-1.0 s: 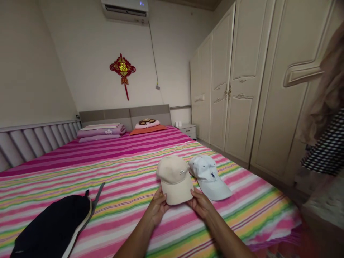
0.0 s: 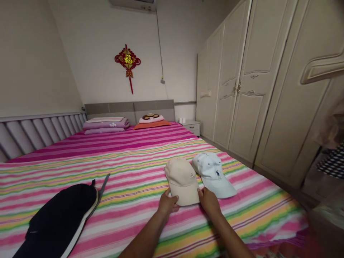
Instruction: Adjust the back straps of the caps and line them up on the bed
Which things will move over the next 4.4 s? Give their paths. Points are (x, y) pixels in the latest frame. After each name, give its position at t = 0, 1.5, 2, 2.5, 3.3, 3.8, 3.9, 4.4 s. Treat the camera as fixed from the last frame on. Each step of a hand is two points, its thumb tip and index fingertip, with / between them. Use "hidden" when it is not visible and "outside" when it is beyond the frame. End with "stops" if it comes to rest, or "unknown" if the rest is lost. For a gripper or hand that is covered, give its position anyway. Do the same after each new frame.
navy baseball cap: (61, 216) outside (8, 236) outside hidden hidden hidden hidden
left hand: (180, 196)/(171, 187) outside outside/(55, 237) outside outside outside outside outside

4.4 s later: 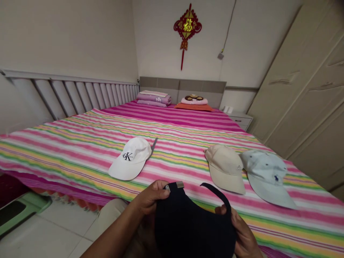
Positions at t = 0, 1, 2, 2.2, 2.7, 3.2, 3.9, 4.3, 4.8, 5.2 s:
navy baseball cap: (193, 227) (186, 238) (190, 241) (192, 243) (192, 243) (192, 243) (192, 247) stops
left hand: (169, 194)/(173, 194) (180, 194)/(179, 192) (192, 198)/(191, 193) (187, 191)/(189, 191) (188, 190)/(190, 190) (189, 198)/(188, 193) (193, 210)/(192, 200) (193, 210)/(192, 201) (188, 207)/(188, 201) (189, 209)/(189, 202)
right hand: (227, 216)/(223, 212) (231, 202)/(226, 206) (201, 191)/(201, 201) (205, 193)/(206, 204) (201, 200)/(204, 210) (199, 198)/(201, 209) (195, 203)/(199, 211) (197, 209)/(202, 206) (196, 204)/(198, 214) (196, 207)/(199, 206)

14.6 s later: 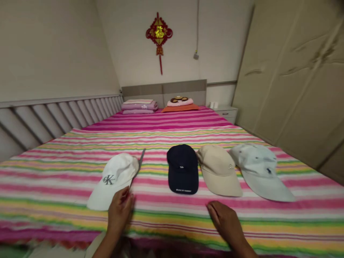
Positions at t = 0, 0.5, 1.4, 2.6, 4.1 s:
white CK baseball cap: (114, 179) (116, 180) (118, 161) (175, 233) outside
left hand: (133, 195)/(128, 188) (93, 209)/(91, 210) (101, 197)/(96, 188) (135, 215)/(155, 213) (150, 223)/(151, 223)
right hand: (209, 205)/(209, 209) (209, 209)/(209, 208) (205, 208)/(206, 212) (203, 202)/(188, 206) (211, 234)/(205, 249)

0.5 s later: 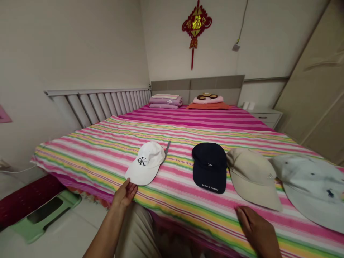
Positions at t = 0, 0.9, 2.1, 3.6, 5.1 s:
white CK baseball cap: (146, 162) (153, 146) (204, 219) (200, 245) outside
left hand: (130, 180)/(129, 180) (141, 171)/(138, 163) (171, 192)/(187, 196) (189, 201)/(187, 202) (196, 215)/(191, 215)
right hand: (238, 210)/(237, 210) (235, 209)/(234, 213) (239, 200)/(221, 199) (255, 230)/(243, 241) (206, 217)/(213, 228)

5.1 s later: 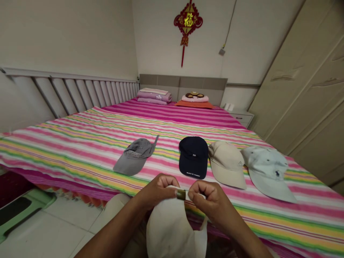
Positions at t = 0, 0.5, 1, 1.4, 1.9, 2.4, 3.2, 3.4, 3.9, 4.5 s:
white CK baseball cap: (173, 231) (173, 232) (172, 233) (173, 234) (175, 235) (175, 236) (176, 239) (175, 239) (174, 239) (171, 214)
left hand: (182, 192)/(177, 194) (181, 192)/(178, 195) (181, 193)/(177, 192) (180, 199)/(180, 189) (181, 199)/(181, 191) (179, 197)/(178, 188) (181, 203)/(179, 194) (176, 195)/(178, 192) (174, 192)/(173, 185) (158, 172)/(162, 172)
right hand: (189, 192)/(194, 201) (188, 193)/(193, 201) (186, 191)/(192, 199) (185, 190)/(189, 200) (187, 192)/(192, 191) (185, 193)/(189, 203) (183, 195)/(187, 202) (182, 196)/(186, 202) (179, 192)/(185, 199) (192, 189)/(186, 190)

